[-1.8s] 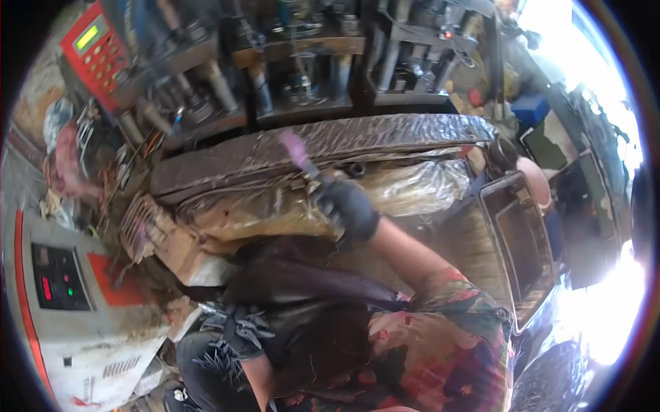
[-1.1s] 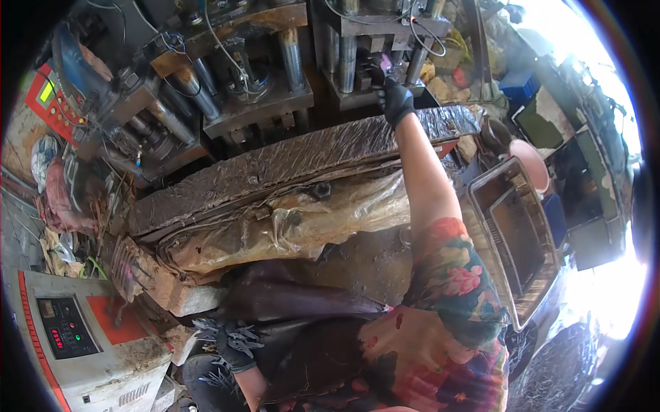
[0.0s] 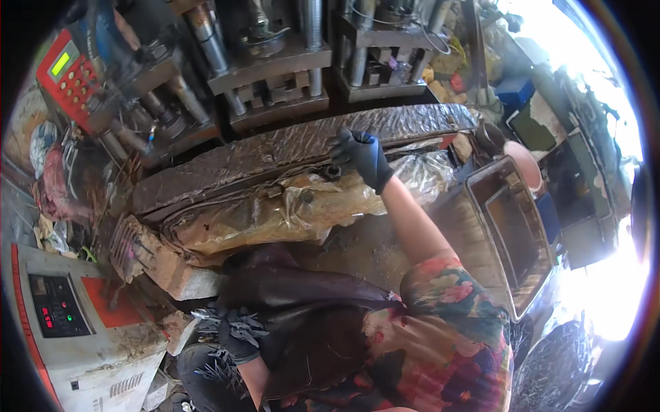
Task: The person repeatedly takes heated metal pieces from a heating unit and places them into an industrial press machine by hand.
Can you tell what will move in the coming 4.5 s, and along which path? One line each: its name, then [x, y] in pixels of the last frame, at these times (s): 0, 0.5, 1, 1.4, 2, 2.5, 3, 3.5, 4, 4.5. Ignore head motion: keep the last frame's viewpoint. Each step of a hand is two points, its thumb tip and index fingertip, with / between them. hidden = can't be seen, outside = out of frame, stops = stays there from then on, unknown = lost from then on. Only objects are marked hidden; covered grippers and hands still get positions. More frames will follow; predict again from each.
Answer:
bunch of flat metal blanks: [233, 324] [230, 327] [229, 326] [224, 326] [231, 327] [224, 333] [223, 332] [220, 338] [222, 340] [229, 333]
metal plier blank: hidden hidden hidden hidden [139, 256] [139, 256] [139, 256] [139, 256] [139, 256] [189, 296]
metal plier blank: hidden hidden hidden hidden hidden [184, 287] [184, 291] [143, 281] [132, 275] [132, 275]
left hand: [225, 321]/[221, 309] [222, 325]/[223, 314] [225, 319]/[231, 310] [232, 316]/[231, 305] [232, 324]/[215, 306] [222, 331]/[216, 315] [223, 332]/[210, 316] [222, 337]/[213, 322] [223, 339]/[215, 325] [225, 332]/[224, 317]
right hand: [347, 130]/[337, 141] [275, 85]/[267, 88] [447, 145]/[442, 146] [364, 146]/[353, 154] [221, 310]/[227, 291] [206, 245]/[207, 254] [206, 272]/[205, 281] [167, 273]/[165, 279] [154, 267]/[157, 279] [203, 267]/[199, 277]

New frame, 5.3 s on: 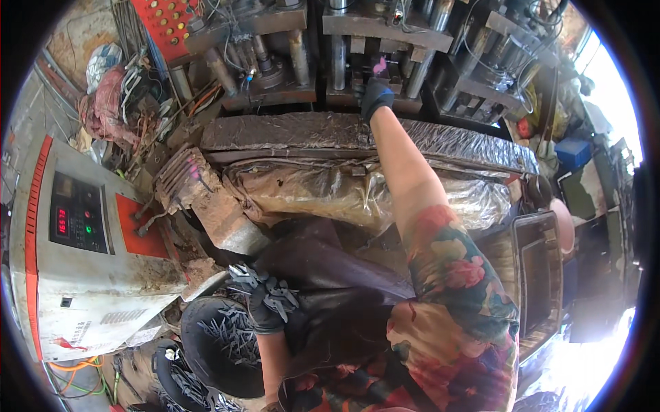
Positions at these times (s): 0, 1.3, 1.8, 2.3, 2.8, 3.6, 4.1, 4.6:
bunch of flat metal blanks: [264, 289] [270, 278] [279, 276] [277, 274] [271, 284] [259, 291] stops
metal plier blank: hidden hidden hidden hidden hidden [238, 228] [206, 191] [198, 190]
left hand: [262, 287]/[259, 272] [268, 274]/[267, 260] [276, 266]/[273, 253] [272, 272]/[271, 253] [275, 284]/[267, 260] [259, 289]/[252, 272] stops
right hand: [373, 74]/[364, 78] [490, 96]/[481, 100] [500, 119]/[495, 120] [381, 190]/[371, 192] [261, 260]/[271, 251] [264, 231]/[261, 238] [228, 202]/[222, 208] [219, 187]/[213, 203]

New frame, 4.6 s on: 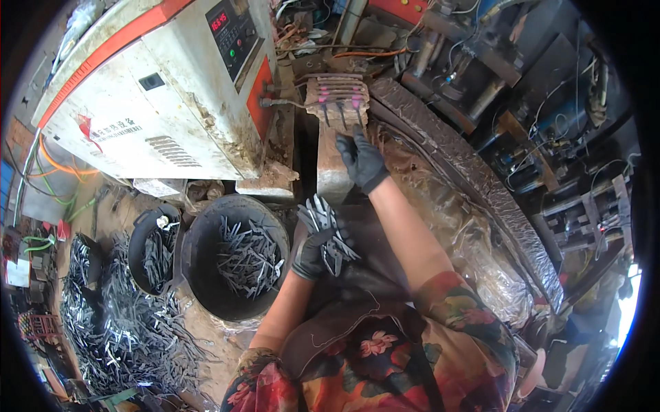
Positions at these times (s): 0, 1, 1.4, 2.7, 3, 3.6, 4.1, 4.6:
bunch of flat metal blanks: [327, 232] [334, 233] [345, 228] [336, 231] [321, 230] [326, 225] [359, 235] [338, 228]
metal plier blank: [358, 110] [561, 229] [565, 227] hidden hidden hidden hidden hidden
left hand: [332, 231]/[333, 213] [337, 223]/[342, 222] [352, 219]/[355, 214] [335, 220]/[343, 222] [320, 222]/[328, 222] [330, 215]/[331, 220] [361, 231]/[365, 223] [345, 227]/[343, 201]
right hand: [360, 127]/[343, 133] [549, 236]/[540, 232] [560, 227]/[555, 223] [523, 216]/[514, 213] [513, 164]/[506, 159] [541, 306]/[543, 299] [493, 227]/[482, 225] [370, 243]/[364, 237]

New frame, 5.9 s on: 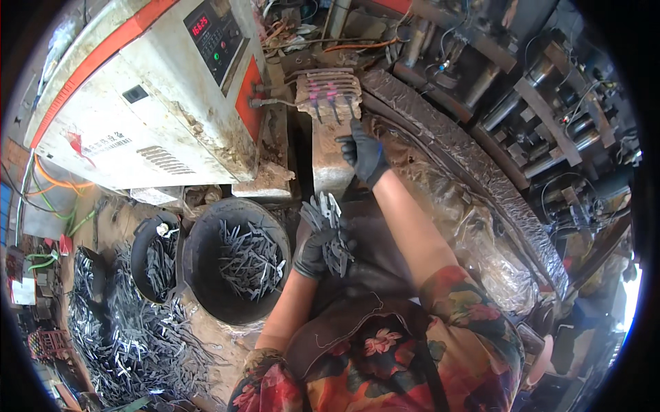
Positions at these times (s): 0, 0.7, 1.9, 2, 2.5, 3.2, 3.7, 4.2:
bunch of flat metal blanks: [329, 230] [323, 233] [334, 232] [337, 231] [331, 229] [339, 227] [346, 224] [363, 223]
metal plier blank: hidden hidden hidden hidden hidden [562, 228] [572, 219] [586, 299]
metal plier blank: [316, 106] [367, 165] [520, 142] [526, 148] [526, 148] [526, 148] [526, 148] hidden
left hand: [334, 232]/[334, 209] [322, 230]/[332, 222] [336, 231]/[340, 220] [340, 231]/[343, 221] [333, 223]/[335, 219] [337, 220]/[346, 215] [346, 222]/[353, 211] [366, 214]/[367, 211]
right hand: [355, 120]/[340, 140] [374, 177]/[368, 184] [515, 149]/[509, 143] [520, 166]/[513, 162] [471, 227]/[471, 226] [567, 228]/[558, 219] [576, 217]/[573, 216] [554, 264]/[551, 261]

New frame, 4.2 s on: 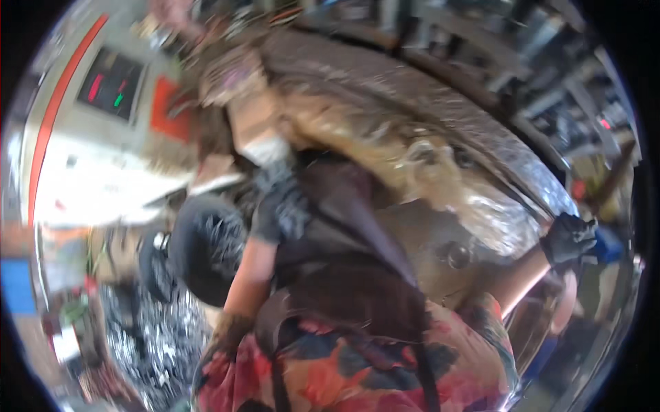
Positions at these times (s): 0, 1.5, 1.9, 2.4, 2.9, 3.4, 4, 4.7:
bunch of flat metal blanks: [283, 198] [248, 214] [248, 215] [244, 218] [260, 211] [262, 210] [267, 203] [261, 209]
metal plier blank: [220, 99] [220, 99] [220, 99] [220, 99] [392, 83] [546, 122] stops
metal plier blank: hidden [229, 155] [203, 125] [194, 114] stops
left hand: [281, 188]/[285, 184] [251, 211]/[249, 193] [249, 210]/[251, 195] [247, 214]/[246, 197] [258, 209]/[263, 194] [260, 204]/[269, 202] [261, 199]/[270, 190] [257, 205]/[265, 202]
right hand: [540, 182]/[534, 179] [266, 155]/[260, 165] [231, 131]/[224, 140] [225, 118]/[219, 128] [265, 130]/[254, 136] [534, 132]/[522, 128] [545, 126]/[539, 122] [511, 201]/[503, 217]

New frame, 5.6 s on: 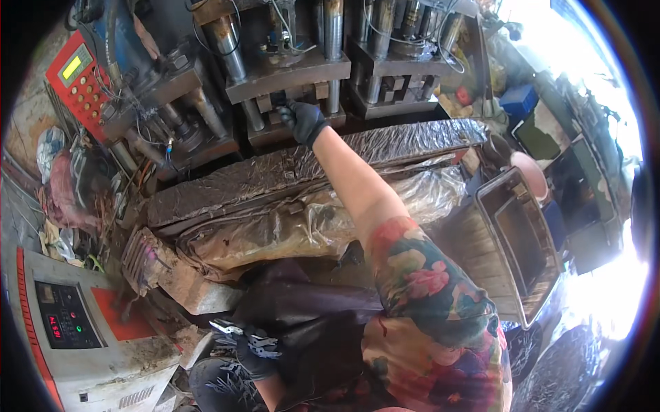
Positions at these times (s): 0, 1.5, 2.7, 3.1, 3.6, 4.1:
bunch of flat metal blanks: [247, 338] [240, 344] [237, 349] [235, 351] [237, 352] [245, 346]
metal plier blank: [159, 256] [159, 256] [159, 256] [159, 256] [157, 260] [222, 250]
left hand: [239, 335]/[247, 330] [239, 341]/[223, 323] [236, 349]/[228, 335] [235, 350]/[228, 335] [235, 351]/[231, 339] [241, 345]/[240, 337]
right hand: [289, 100]/[281, 103] [256, 319]/[248, 320] [169, 276]/[177, 280] [174, 278]/[177, 287] [165, 249]/[174, 267] [250, 256]/[250, 267]

